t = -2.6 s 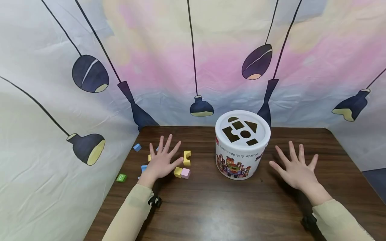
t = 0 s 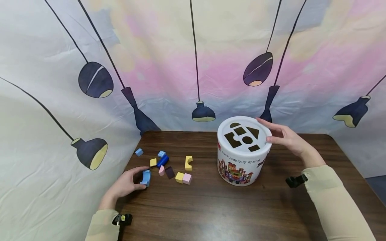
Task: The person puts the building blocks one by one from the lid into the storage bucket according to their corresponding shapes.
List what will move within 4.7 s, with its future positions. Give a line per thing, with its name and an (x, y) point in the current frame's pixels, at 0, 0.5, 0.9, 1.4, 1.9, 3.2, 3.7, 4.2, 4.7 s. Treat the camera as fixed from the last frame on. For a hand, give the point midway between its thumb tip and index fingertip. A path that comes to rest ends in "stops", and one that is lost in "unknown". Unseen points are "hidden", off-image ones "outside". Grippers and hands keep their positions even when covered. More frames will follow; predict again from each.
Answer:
light blue arch block: (146, 178) (146, 177) (146, 172) (156, 164) (176, 152) (223, 136) (229, 137) stops
left hand: (143, 177) (142, 177) (143, 172) (153, 164) (174, 151) (222, 133) (229, 135) stops

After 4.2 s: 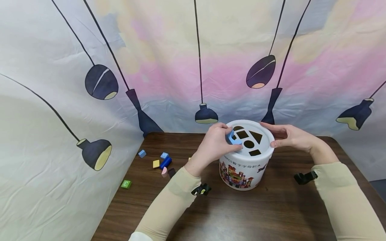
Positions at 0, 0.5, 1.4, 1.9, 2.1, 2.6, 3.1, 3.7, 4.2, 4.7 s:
left hand: (233, 137) (234, 138) (234, 139) (221, 140) (203, 144) (175, 163) (178, 178) stops

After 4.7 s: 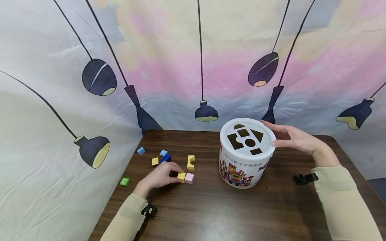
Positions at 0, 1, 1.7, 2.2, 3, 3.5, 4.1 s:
yellow cube block: (182, 177) (186, 157) (198, 139) (211, 134) (236, 130) (241, 126) (244, 128)
left hand: (177, 178) (181, 159) (193, 140) (207, 134) (232, 130) (238, 127) (242, 129)

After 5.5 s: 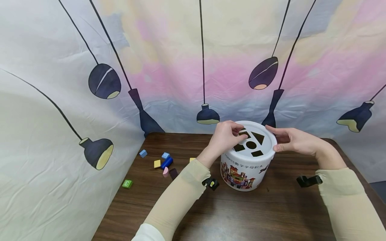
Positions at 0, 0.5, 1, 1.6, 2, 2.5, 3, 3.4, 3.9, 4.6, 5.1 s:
left hand: (241, 132) (236, 131) (208, 137) (190, 164) (186, 177) (187, 180) stops

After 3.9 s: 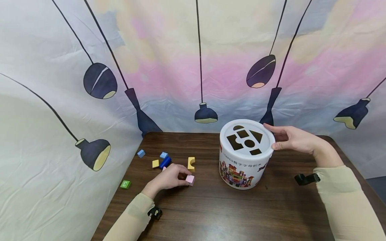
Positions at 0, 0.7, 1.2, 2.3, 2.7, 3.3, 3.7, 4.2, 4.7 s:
pink cube block: (190, 180) (190, 180) (191, 179) (202, 150) (211, 139) (227, 135) (235, 133) (237, 131) (240, 128)
left hand: (186, 181) (186, 182) (187, 181) (198, 152) (206, 141) (224, 136) (232, 134) (234, 131) (238, 129)

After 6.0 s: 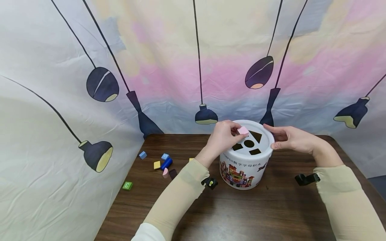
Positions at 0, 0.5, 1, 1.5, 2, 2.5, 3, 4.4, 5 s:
pink cube block: (243, 131) (239, 145) hidden hidden hidden hidden hidden hidden hidden
left hand: (240, 132) (239, 132) (239, 132) (238, 132) (222, 135) (181, 149) (148, 166) (162, 175) (162, 180)

